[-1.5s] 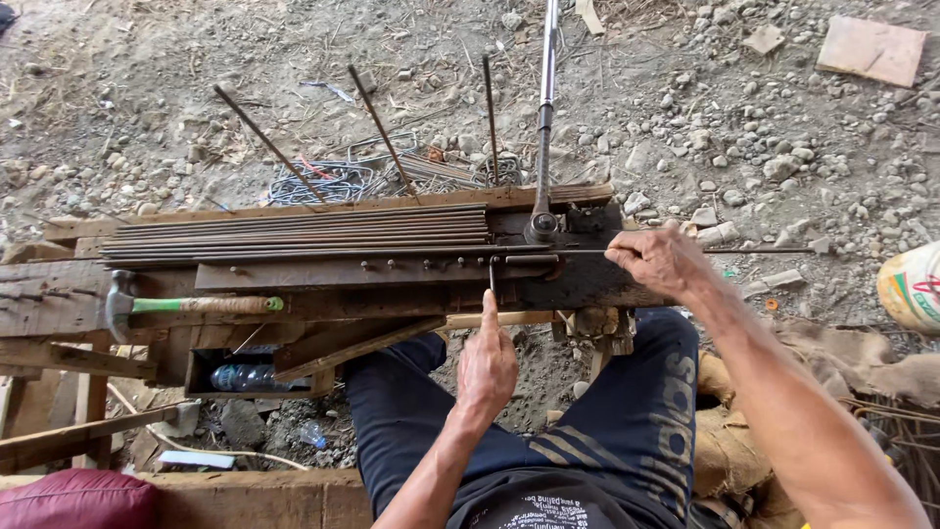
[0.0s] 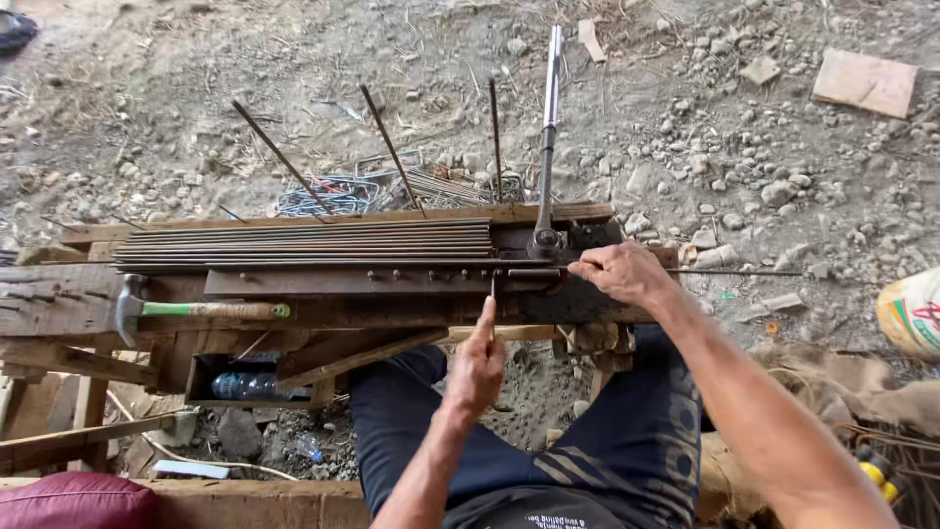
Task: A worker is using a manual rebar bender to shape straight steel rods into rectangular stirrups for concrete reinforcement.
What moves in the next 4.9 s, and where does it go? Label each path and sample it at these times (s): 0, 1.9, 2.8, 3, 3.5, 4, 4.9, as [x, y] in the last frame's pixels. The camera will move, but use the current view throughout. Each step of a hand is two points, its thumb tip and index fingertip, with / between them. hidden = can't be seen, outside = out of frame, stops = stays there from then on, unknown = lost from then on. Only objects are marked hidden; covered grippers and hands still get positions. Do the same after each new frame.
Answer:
rebar bender lever with chrome handle: [549, 132] [741, 262] [766, 389] [770, 384] [769, 336] [795, 339] [599, 113]
thin steel rod: [587, 269] [566, 275] [564, 292] [563, 291] [569, 295] [569, 288] [546, 254]
left hand: [496, 340]/[493, 295] [499, 380]/[508, 337] [499, 386]/[498, 343] [500, 384]/[495, 340] [494, 357]/[484, 319] [491, 287]/[503, 290] [479, 151]/[480, 176]
right hand: [575, 258]/[590, 274] [726, 271]/[739, 260] [723, 374]/[742, 384] [731, 373]/[746, 378] [732, 333]/[751, 337] [591, 343]/[597, 284] [560, 148]/[568, 170]

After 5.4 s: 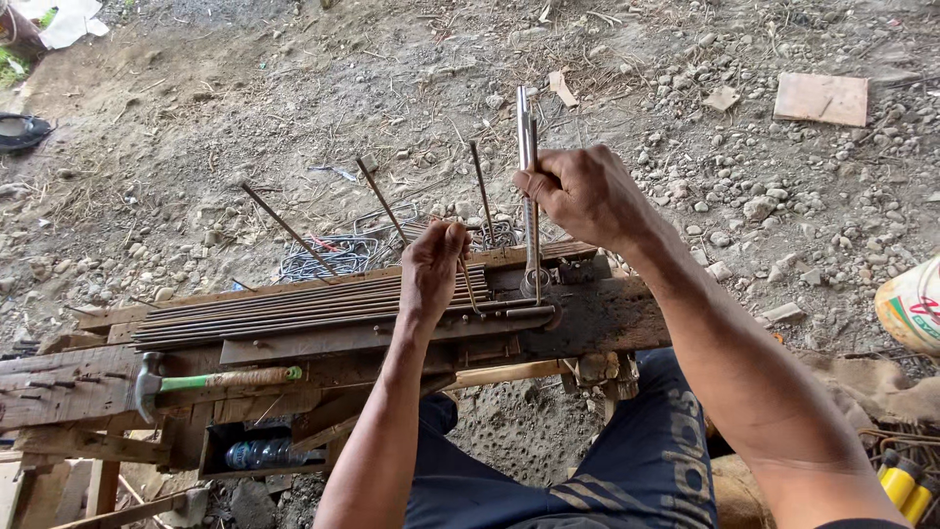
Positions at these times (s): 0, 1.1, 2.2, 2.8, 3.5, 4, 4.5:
thin steel rod: [538, 294] [457, 304] [447, 359] [432, 320] [431, 320] [436, 339] [434, 339]
left hand: [458, 228]/[469, 245] [451, 345]/[474, 331] [439, 351]/[454, 352] [428, 322]/[437, 317] [417, 313]/[436, 325] [421, 333]/[438, 344] [421, 335]/[435, 348]
right hand: [522, 177]/[536, 200] [710, 266]/[678, 263] [671, 311]/[652, 310] [629, 287]/[613, 287] [623, 328]/[606, 324] [626, 318]/[610, 313] [626, 343]/[607, 342]

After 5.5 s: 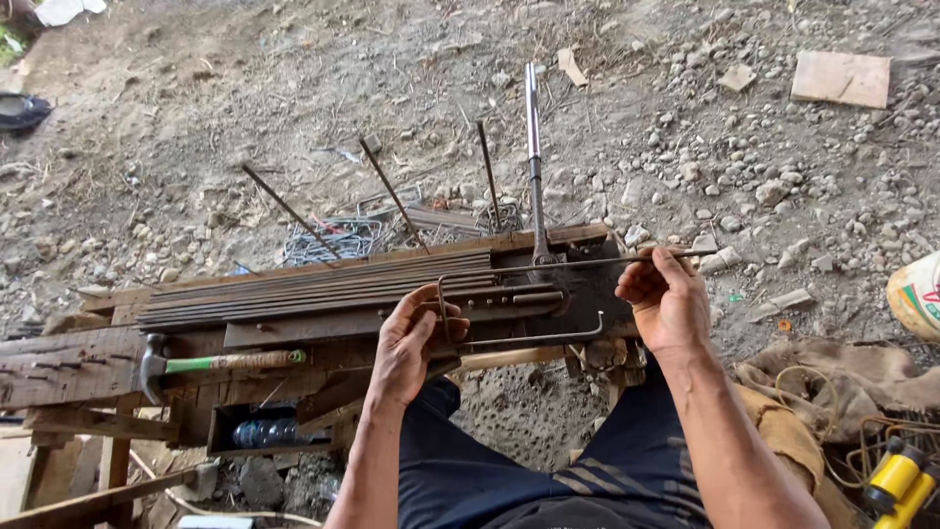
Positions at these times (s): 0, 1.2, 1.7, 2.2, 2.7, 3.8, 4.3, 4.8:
rebar bender lever with chrome handle: [535, 162] [535, 162] [535, 162] [535, 162] [632, 180] [718, 222] [773, 327] [778, 356]
thin steel rod: [444, 279] [434, 308] [438, 304] [435, 306] [432, 311] [439, 303] stops
left hand: [430, 313]/[436, 289] [432, 341]/[426, 316] [441, 329]/[437, 302] [440, 337]/[437, 309] [433, 339]/[431, 313] [567, 356]/[562, 354] [564, 359]/[559, 356] [566, 365]/[561, 360]
right hand: [660, 251]/[644, 253] [611, 274]/[601, 282] [608, 287]/[605, 306] [552, 210]/[527, 200] [623, 192]/[625, 198] [720, 213]/[711, 205] [735, 336]/[764, 340] [737, 359]/[752, 366]

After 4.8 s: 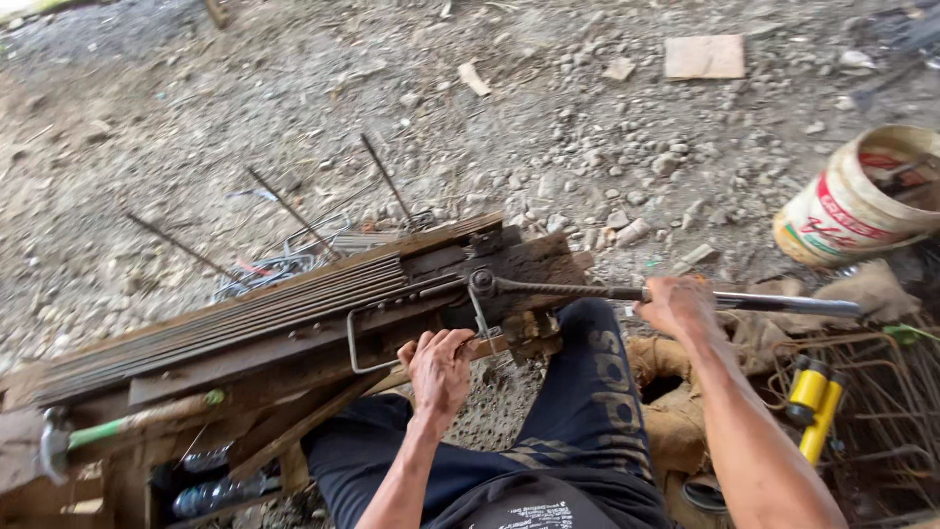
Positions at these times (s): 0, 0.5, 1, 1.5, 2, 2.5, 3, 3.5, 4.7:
rebar bender lever with chrome handle: [664, 297] [666, 312] [663, 295] [657, 279] [656, 277] [654, 273] [653, 265] [652, 262] [602, 204]
thin steel rod: [351, 316] [350, 318] [349, 319] [350, 314] [351, 316] [368, 321] [364, 311] [398, 346] [450, 347]
left hand: [479, 345]/[475, 342] [479, 343]/[477, 341] [484, 347]/[481, 338] [493, 347]/[482, 332] [473, 355]/[466, 330] [402, 377]/[389, 320] [344, 312]/[368, 333] [471, 399]/[462, 389] [512, 400]/[480, 348]
right hand: [636, 309]/[651, 312] [641, 318]/[658, 325] [643, 302]/[658, 307] [647, 293]/[651, 296] [641, 287]/[650, 291] [638, 289]/[651, 278] [636, 280]/[639, 260] [641, 278]/[650, 273] [601, 218]/[609, 224]

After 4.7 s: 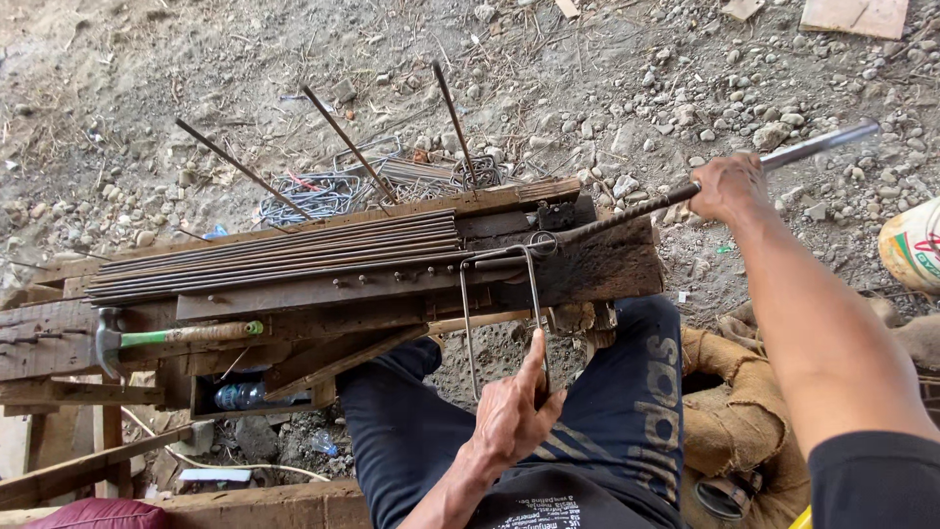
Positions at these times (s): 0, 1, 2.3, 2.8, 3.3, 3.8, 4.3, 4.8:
rebar bender lever with chrome handle: [708, 185] [672, 156] [730, 280] [703, 399] [742, 329] [738, 325] [745, 308] [503, 113]
thin steel rod: [502, 323] [498, 324] [504, 334] [500, 331] [503, 325] [501, 295] [417, 306] [409, 296]
left hand: [560, 394]/[536, 332] [547, 395]/[536, 333] [545, 393]/[536, 329] [543, 390]/[533, 324] [554, 362]/[561, 319] [568, 339]/[565, 313] [367, 267]/[369, 252] [339, 321]/[344, 307]
right hand: [699, 200]/[708, 210] [664, 170]/[660, 153] [728, 292]/[737, 311] [683, 393]/[704, 409] [706, 340]/[735, 343] [709, 338]/[734, 337] [696, 322]/[716, 296] [507, 269]/[504, 279]

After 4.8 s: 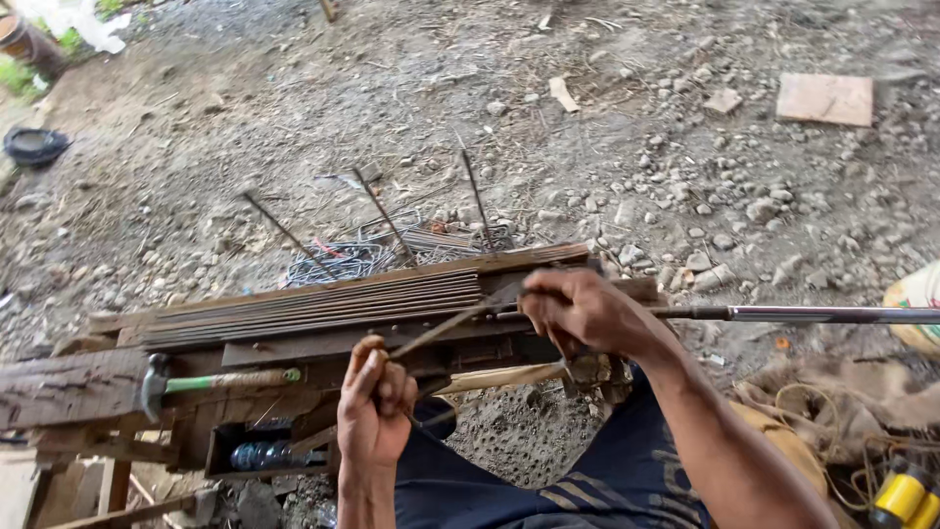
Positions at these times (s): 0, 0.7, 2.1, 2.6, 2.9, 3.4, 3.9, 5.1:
thin steel rod: [441, 335] [314, 107] hidden hidden hidden hidden hidden hidden
thin steel rod: hidden hidden [322, 325] [364, 364] [537, 337] hidden hidden [568, 357]
left hand: [377, 358]/[382, 347] [360, 431]/[353, 403] [411, 434]/[414, 419] [405, 380]/[393, 368] [506, 394]/[502, 365] [505, 418]/[512, 403] [502, 427]/[511, 413] [564, 456]/[570, 447]
right hand: [527, 310]/[523, 321] [428, 174]/[432, 180] [448, 299]/[452, 303] [490, 437]/[478, 428] [576, 374]/[565, 380] [684, 300]/[677, 308] [660, 305]/[656, 315] [593, 342]/[572, 344]

